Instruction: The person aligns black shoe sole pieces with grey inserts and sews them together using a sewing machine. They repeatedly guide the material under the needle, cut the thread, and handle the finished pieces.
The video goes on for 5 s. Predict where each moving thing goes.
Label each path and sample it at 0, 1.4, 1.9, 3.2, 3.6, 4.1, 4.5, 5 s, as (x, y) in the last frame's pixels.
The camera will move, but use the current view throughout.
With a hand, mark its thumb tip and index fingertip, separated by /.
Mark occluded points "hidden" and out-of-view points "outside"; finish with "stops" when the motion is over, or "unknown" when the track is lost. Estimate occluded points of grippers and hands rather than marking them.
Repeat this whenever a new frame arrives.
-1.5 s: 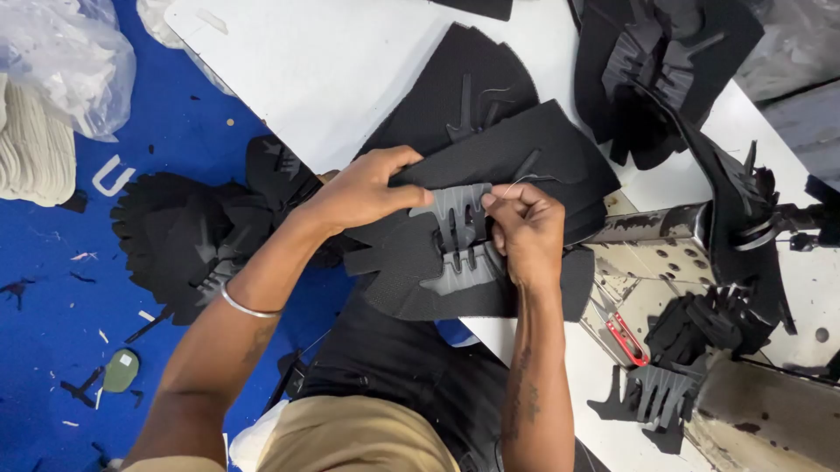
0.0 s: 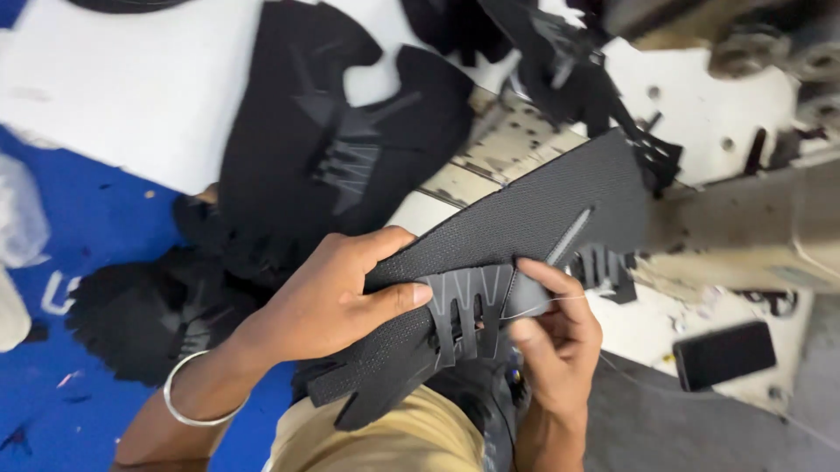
black shoe upper with grey inserts: (479, 282) (529, 279) (536, 202) (520, 137) (526, 95) (534, 91) (523, 113) (511, 114)
left hand: (429, 294)/(418, 270) (517, 292)/(527, 276) (523, 195)/(526, 190) (560, 102)/(566, 60) (558, 153)/(565, 133) (558, 143)/(578, 115) (560, 156)/(567, 134) (527, 178)/(556, 136)
right hand: (515, 314)/(528, 264) (515, 325)/(559, 278) (523, 254)/(570, 204) (596, 161)/(639, 139) (559, 173)/(556, 166) (607, 155)/(638, 122) (576, 157)/(589, 124) (576, 152)/(590, 120)

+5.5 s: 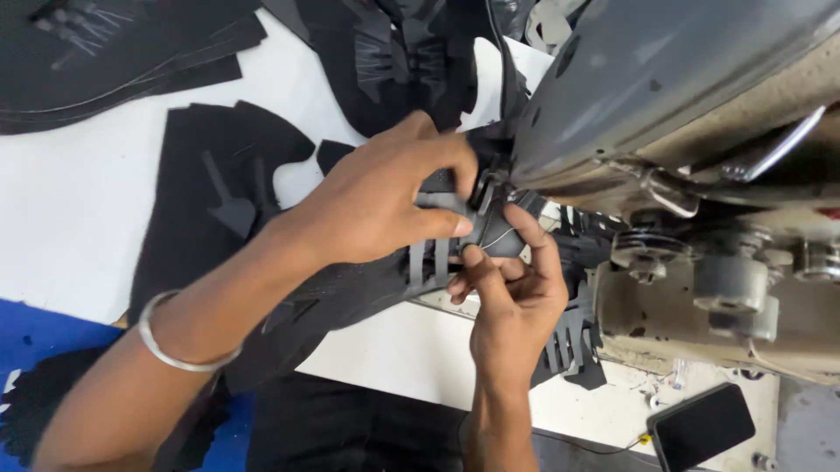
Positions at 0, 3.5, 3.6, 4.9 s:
black shoe upper with grey inserts: (427, 249) (455, 266) stops
black shoe upper with grey inserts: (509, 72) (292, 84) (212, 56) (164, 87)
left hand: (462, 231)/(454, 174) (310, 175)/(277, 83) (280, 158)/(242, 93) (231, 163)/(206, 129)

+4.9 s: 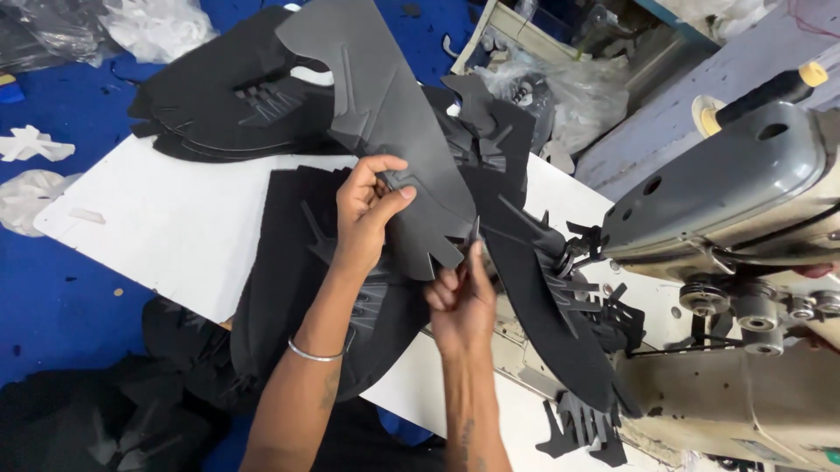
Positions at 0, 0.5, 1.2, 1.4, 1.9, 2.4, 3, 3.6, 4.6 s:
black shoe upper with grey inserts: (551, 295) (551, 295) (551, 295) (551, 295) (551, 295) (551, 295) (545, 307) (570, 275) (581, 276)
black shoe upper with grey inserts: (387, 138) (387, 139) (386, 137) (386, 130) (394, 135) (378, 138) (488, 161) (512, 160) (512, 160)
red thread snips: (471, 249) (468, 253) (472, 262) (471, 245) (467, 250) (458, 248) (506, 285) (558, 326) hidden
left hand: (413, 191)/(405, 167) (404, 191)/(395, 174) (397, 194)/(386, 182) (397, 193)/(385, 181) (392, 194)/(376, 181) (375, 186)/(362, 168) (566, 196)/(597, 154) (570, 263)/(559, 248) (579, 262)/(565, 212)
right hand: (480, 246)/(461, 259) (475, 240)/(459, 253) (478, 250)/(451, 249) (473, 236)/(452, 239) (473, 251)/(452, 246) (467, 246)/(442, 261) (654, 395)/(622, 358) (590, 281)/(591, 256) (617, 302)/(628, 280)

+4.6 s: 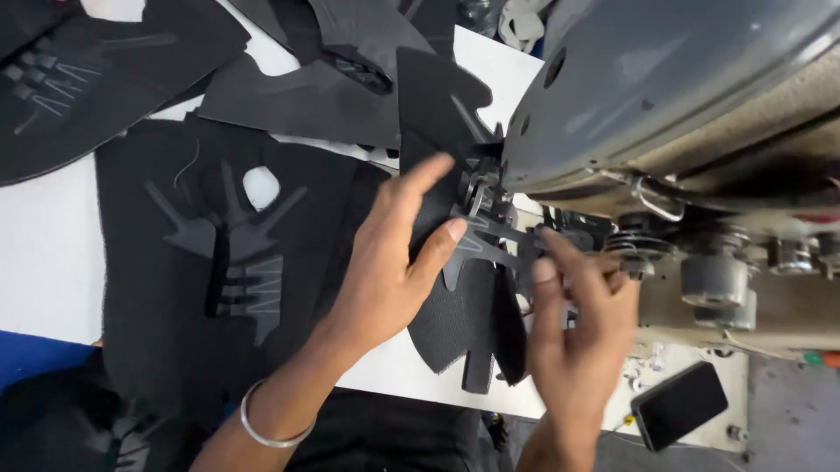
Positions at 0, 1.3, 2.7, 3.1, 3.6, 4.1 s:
black shoe upper with grey inserts: (466, 243) (459, 247) (456, 248) (450, 248) (454, 249) (451, 241)
left hand: (459, 224)/(425, 153) (453, 235)/(448, 189) (465, 232)/(443, 182) stops
right hand: (524, 267)/(538, 232) (502, 233)/(499, 244) (489, 230)/(481, 244) (510, 229)/(506, 235) (494, 235)/(491, 245) (535, 238)/(538, 236)

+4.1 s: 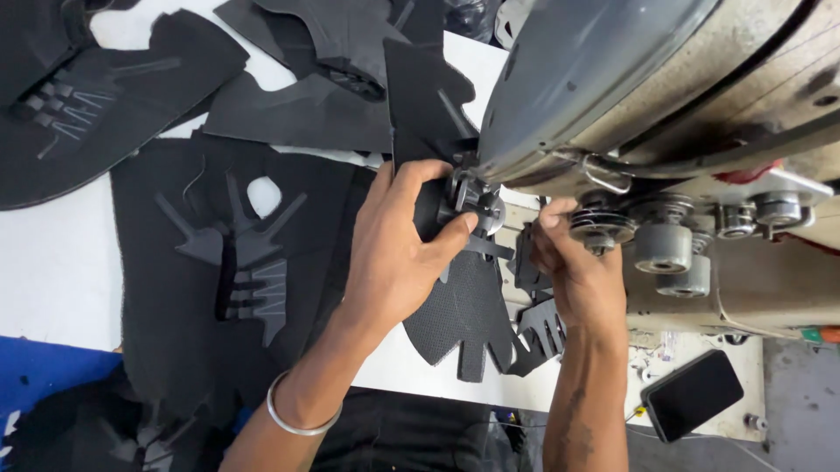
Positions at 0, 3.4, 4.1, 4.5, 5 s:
black shoe upper with grey inserts: (459, 229) (456, 199) (449, 211) (451, 219) (443, 220)
left hand: (471, 222)/(442, 173) (465, 228)/(461, 207) (442, 206)/(429, 195) (443, 220)/(434, 180) (429, 225)/(417, 176)

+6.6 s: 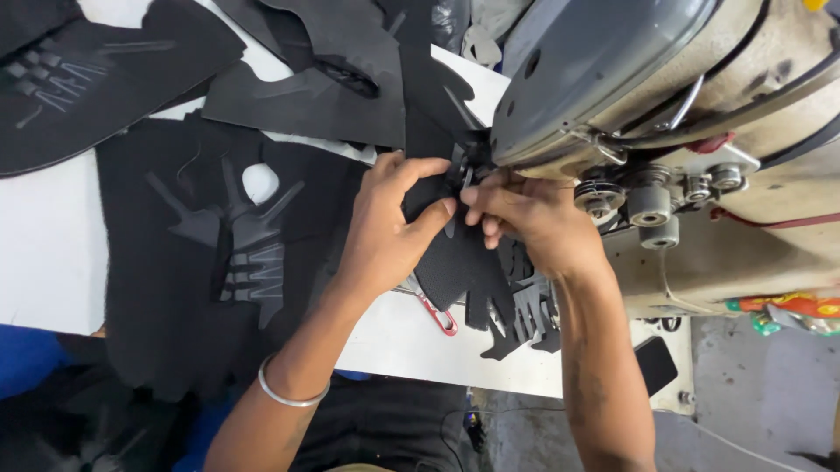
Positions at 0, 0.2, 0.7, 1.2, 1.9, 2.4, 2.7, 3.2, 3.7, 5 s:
left hand: (451, 207)/(441, 167) (449, 205)/(438, 165) (448, 208)/(439, 166) (452, 206)/(442, 165) (463, 201)/(437, 160) (468, 208)/(450, 160) (471, 216)/(451, 154) (471, 208)/(448, 154) (467, 206)/(456, 156) (449, 193)/(449, 146)
right hand: (479, 193)/(484, 194) (493, 208)/(487, 203) (482, 192)/(485, 194) (505, 201)/(499, 204) (487, 204)/(479, 211) (490, 204)/(494, 222) (494, 206)/(487, 212) (500, 209)/(496, 216) (520, 255)/(538, 233) (468, 214)/(474, 173)

